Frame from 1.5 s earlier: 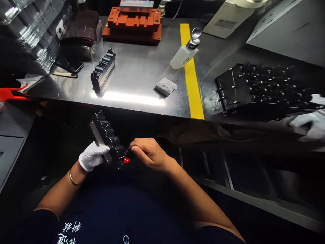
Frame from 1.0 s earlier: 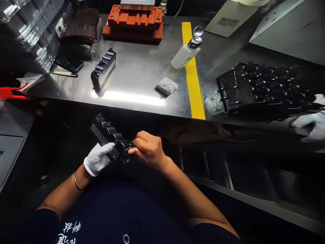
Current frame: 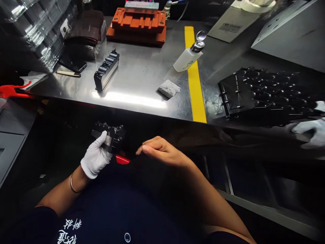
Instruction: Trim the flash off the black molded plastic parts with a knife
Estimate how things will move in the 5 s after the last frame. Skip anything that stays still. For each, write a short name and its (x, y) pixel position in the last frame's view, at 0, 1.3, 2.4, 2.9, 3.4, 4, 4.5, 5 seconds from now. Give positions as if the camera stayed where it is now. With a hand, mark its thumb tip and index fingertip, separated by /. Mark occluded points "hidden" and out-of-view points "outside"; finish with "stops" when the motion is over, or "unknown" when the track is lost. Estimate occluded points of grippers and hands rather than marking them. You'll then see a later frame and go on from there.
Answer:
black molded plastic part: (110, 137) (113, 139) (94, 135) (96, 135) (98, 135) (113, 142) stops
slim trimming knife: hidden (134, 141) (127, 144) (137, 132) (146, 147) (154, 144) stops
left hand: (107, 136)/(110, 131) (111, 139)/(120, 133) (112, 144)/(107, 131) (115, 143)/(112, 142) (114, 143)/(114, 141) (121, 144)/(123, 143) stops
right hand: (142, 148)/(141, 156) (134, 143)/(127, 143) (129, 145)/(126, 155) (137, 135)/(137, 133) (130, 142)/(129, 145) (129, 164)/(140, 153) (128, 165)/(143, 158) (128, 163)/(145, 159)

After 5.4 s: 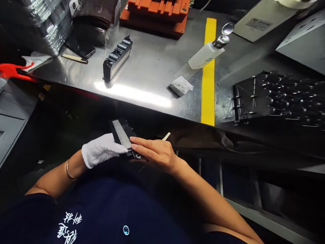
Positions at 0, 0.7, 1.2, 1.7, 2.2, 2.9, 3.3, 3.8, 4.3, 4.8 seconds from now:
black molded plastic part: (123, 137) (123, 146) (123, 169) (123, 156) (123, 156) (124, 156) (124, 159) (123, 150) (119, 147) (119, 146)
slim trimming knife: (158, 145) (151, 142) (134, 146) (132, 145) (133, 150) (135, 151) (137, 157) (139, 147) (147, 140) (146, 140)
left hand: (129, 150)/(134, 142) (122, 133)/(121, 136) (130, 152)/(129, 156) (125, 141)/(124, 146) (127, 141)/(125, 146) (127, 141)/(125, 145) (128, 142)/(126, 148) (124, 131)/(122, 136) (124, 123)/(120, 136) (124, 123)/(120, 136)
right hand: (133, 159)/(130, 150) (136, 146)/(135, 132) (132, 145)/(129, 145) (135, 145)/(134, 154) (136, 150)/(138, 161) (138, 151)/(140, 161) (134, 169)/(140, 161) (132, 152)/(139, 151) (142, 139)/(138, 142) (140, 139)/(137, 141)

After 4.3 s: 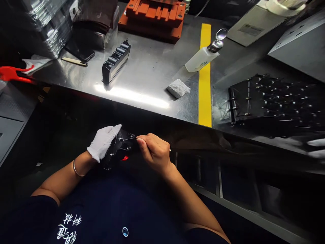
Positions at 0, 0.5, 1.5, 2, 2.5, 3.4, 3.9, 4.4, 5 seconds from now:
black molded plastic part: (118, 148) (118, 147) (125, 149) (125, 146) (138, 84) (124, 53) stops
black molded plastic part: (116, 63) (116, 63) (116, 63) (116, 63) (114, 54) (113, 52) (112, 56) stops
black molded plastic part: (241, 101) (241, 101) (241, 101) (241, 101) (241, 101) (252, 93) (139, 112) (130, 121) (130, 120)
slim trimming knife: (145, 141) (145, 141) (137, 157) hidden hidden hidden hidden hidden (180, 103)
folded gray-white wiping cloth: (178, 89) (178, 89) (178, 89) (178, 89) (178, 89) (178, 89) (177, 88) (220, 41) (149, 95)
left hand: (123, 124)/(118, 137) (122, 124)/(118, 137) (123, 130)/(120, 137) (123, 128)/(120, 135) (112, 72)/(104, 69) (116, 77)/(101, 65) (142, 103)/(151, 108) (123, 106)/(140, 118) (121, 105)/(139, 116)
right hand: (140, 140)/(136, 143) (139, 140)/(135, 142) (138, 157)/(144, 168) (128, 161)/(142, 159) (139, 95)/(144, 87) (280, 96)/(277, 111) (173, 97)/(179, 86) (222, 34)/(226, 37) (154, 94)/(156, 84)

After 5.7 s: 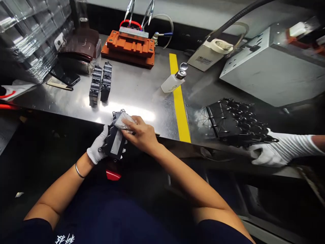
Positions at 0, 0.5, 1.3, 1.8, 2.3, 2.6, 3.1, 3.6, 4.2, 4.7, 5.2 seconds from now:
black molded plastic part: (116, 136) (116, 135) (120, 141) (121, 142) (121, 143) (120, 142) (120, 141) (120, 141) (121, 141) (117, 164) (101, 144)
slim trimming knife: (150, 132) (149, 132) (146, 124) (150, 129) (153, 136) (154, 136) (152, 137) (153, 138) (152, 148) (147, 161) (128, 178)
folded gray-white wiping cloth: (123, 121) (125, 118) (156, 108) stops
left hand: (106, 124)/(124, 132) (105, 124)/(123, 128) (121, 142)/(118, 129) (121, 141)/(118, 130) (119, 141)/(117, 130) (119, 142)/(117, 129) (118, 142)/(117, 130) (118, 141)/(116, 129) (119, 141)/(115, 129) (103, 151)/(108, 141) (104, 153)/(102, 150)
right hand: (125, 126)/(125, 116) (124, 125)/(125, 115) (141, 121)/(142, 126) (135, 121)/(137, 126) (137, 128)/(139, 133) (135, 134)/(138, 138) (135, 134)/(138, 137) (136, 134)/(138, 137) (135, 138)/(136, 143) (134, 152)/(136, 155) (129, 156)/(124, 158)

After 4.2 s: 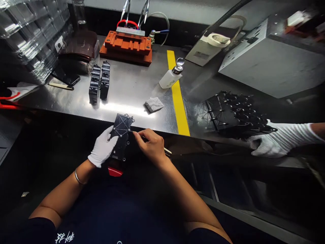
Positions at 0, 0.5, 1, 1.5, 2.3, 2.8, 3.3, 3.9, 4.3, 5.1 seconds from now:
black molded plastic part: (121, 137) (118, 159) (102, 141) (102, 145) (101, 154) (90, 140) (86, 139) (81, 137) (83, 141) (109, 158)
slim trimming knife: (151, 142) (146, 154) (128, 172) (114, 158) (130, 146) (122, 148) (116, 144) (124, 148) (131, 145) (130, 142)
left hand: (119, 136)/(115, 126) (103, 145)/(108, 136) (105, 148)/(103, 146) unknown
right hand: (134, 133)/(136, 138) (133, 146)/(136, 150) (129, 151)/(125, 153) (116, 159)/(115, 159) (125, 148)/(126, 140) (121, 145)/(119, 143) (117, 146)/(115, 146) (124, 151)/(122, 149) (126, 145)/(124, 145) (126, 143)/(124, 143)

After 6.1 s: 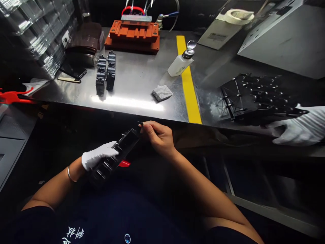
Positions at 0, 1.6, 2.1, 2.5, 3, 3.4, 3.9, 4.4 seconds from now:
black molded plastic part: (115, 157) hidden (121, 146) (115, 143) (119, 149) (118, 152) (114, 148) (120, 156)
slim trimming knife: (142, 127) (154, 142) (155, 143) (142, 141) (139, 141) (136, 140) (149, 148) (137, 156)
right hand: (143, 127)/(138, 132) (129, 153)/(138, 146) (130, 155)/(144, 154) (145, 141)/(143, 149) (134, 143)/(131, 140) (132, 141)/(128, 141) (138, 147)/(135, 150) (137, 156)/(147, 164)

